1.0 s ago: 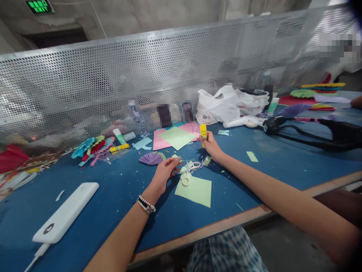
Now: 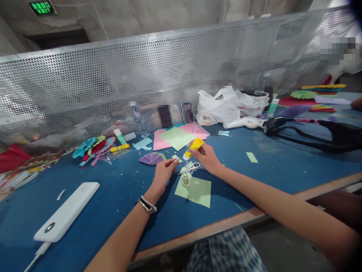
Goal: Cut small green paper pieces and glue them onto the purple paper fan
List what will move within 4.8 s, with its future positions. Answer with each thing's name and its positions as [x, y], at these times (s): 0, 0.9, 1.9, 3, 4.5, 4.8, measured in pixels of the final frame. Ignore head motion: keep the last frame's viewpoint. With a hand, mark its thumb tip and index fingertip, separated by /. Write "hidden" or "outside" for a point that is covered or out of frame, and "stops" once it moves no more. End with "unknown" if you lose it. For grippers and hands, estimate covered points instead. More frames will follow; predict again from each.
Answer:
yellow glue stick: [193, 148] [191, 149] [190, 152] stops
left hand: [179, 160]/[179, 160] [178, 160]/[182, 158] [176, 157]/[178, 154] [179, 157]/[184, 168] [177, 160]/[177, 169] [176, 159]/[177, 170]
right hand: [191, 149]/[190, 148] [187, 154]/[187, 151] [187, 155]/[185, 152] [191, 143]/[189, 153] [187, 147]/[186, 155] [188, 150]/[188, 149]

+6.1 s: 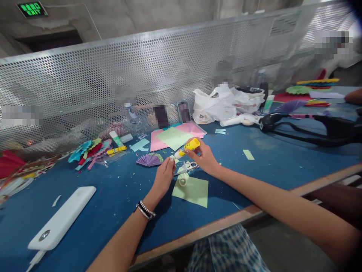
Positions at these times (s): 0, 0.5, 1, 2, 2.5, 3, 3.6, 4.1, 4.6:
yellow glue stick: [188, 148] [187, 150] [187, 150] [197, 141] [195, 137] stops
purple paper fan: [149, 160] [149, 160] [149, 160] [149, 160] [149, 160] [149, 160] [151, 159] [161, 158] [172, 167]
tiny green paper piece: [173, 159] [173, 159] [175, 159] [177, 162] [180, 162] [178, 160] hidden hidden [183, 148]
left hand: [173, 160]/[174, 168] [175, 162]/[177, 169] [176, 163]/[178, 170] [175, 163]/[178, 168] [177, 165]/[182, 165] [179, 168]/[181, 164] [151, 156]/[141, 156] [160, 156]/[150, 146] [172, 157]/[173, 156]
right hand: [185, 151]/[188, 146] [184, 154]/[187, 148] [183, 154]/[186, 147] [193, 141]/[198, 138] [192, 143]/[192, 137] [182, 161]/[179, 159] [184, 158]/[180, 156] [185, 154]/[182, 153] [188, 151]/[183, 149]

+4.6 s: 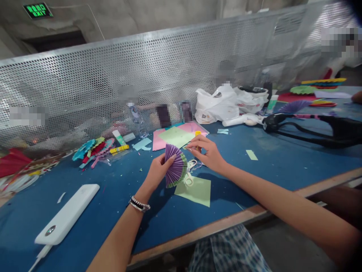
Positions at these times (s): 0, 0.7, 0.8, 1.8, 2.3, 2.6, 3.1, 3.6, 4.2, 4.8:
tiny green paper piece: [186, 147] [182, 152] [183, 153] [182, 154] [182, 153] [182, 153] [182, 153] [181, 151] [180, 151] hidden

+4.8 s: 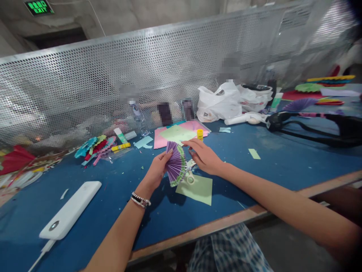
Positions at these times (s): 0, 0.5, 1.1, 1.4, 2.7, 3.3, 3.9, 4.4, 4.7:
purple paper fan: [176, 163] [171, 148] [186, 157] [186, 157] [154, 153] [143, 159] stops
white-handled scissors: [190, 173] [190, 173] [190, 173] [190, 173] [190, 173] [191, 177] [192, 180] stops
short green paper strip: hidden hidden [185, 168] [185, 168] [185, 168] [185, 168] [188, 166] [185, 156] [182, 160]
left hand: [173, 152]/[177, 152] [169, 150]/[171, 147] [180, 158]/[182, 169] [180, 160]/[182, 168] [157, 153]/[154, 154] [166, 155]/[165, 150] [170, 157]/[172, 153] [171, 154]/[173, 165] [180, 158]/[183, 168]
right hand: [191, 154]/[183, 143] [179, 176]/[171, 164] [186, 160]/[182, 142] [186, 160]/[183, 154] [190, 152]/[187, 145] [188, 173]/[185, 166] [188, 174]/[188, 169] [187, 158]/[188, 157] [184, 165]/[185, 164]

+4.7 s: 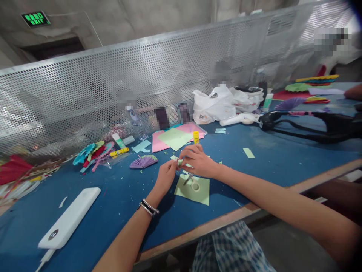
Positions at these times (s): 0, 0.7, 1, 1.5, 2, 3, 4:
white-handled scissors: [192, 181] [192, 181] [192, 181] [192, 181] [194, 178] [191, 167] [193, 169]
short green paper strip: [180, 162] [179, 159] [179, 163] [184, 163] [165, 157] [168, 161] [180, 167]
left hand: [177, 160]/[181, 170] [180, 161]/[180, 155] [177, 161]/[176, 153] [182, 165]/[184, 164] [165, 156]/[164, 150] [171, 163]/[172, 154] [183, 172]/[185, 161]
right hand: [182, 167]/[183, 166] [184, 160]/[183, 159] [184, 162]/[182, 162] [184, 157]/[184, 157] [194, 178]/[192, 167] [201, 164]/[192, 162] [196, 173]/[195, 176]

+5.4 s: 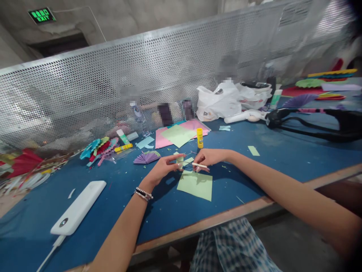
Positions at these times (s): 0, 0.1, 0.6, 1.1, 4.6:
short green paper strip: [180, 161] [178, 157] [169, 152] [177, 155] hidden
left hand: [182, 164]/[185, 155] [178, 159]/[180, 153] [168, 156]/[167, 144] [177, 161]/[177, 146] [176, 157]/[176, 158]
right hand: [198, 170]/[195, 172] [197, 169]/[191, 168] [202, 169]/[183, 162] [189, 158]/[184, 151] [187, 145]/[184, 138]

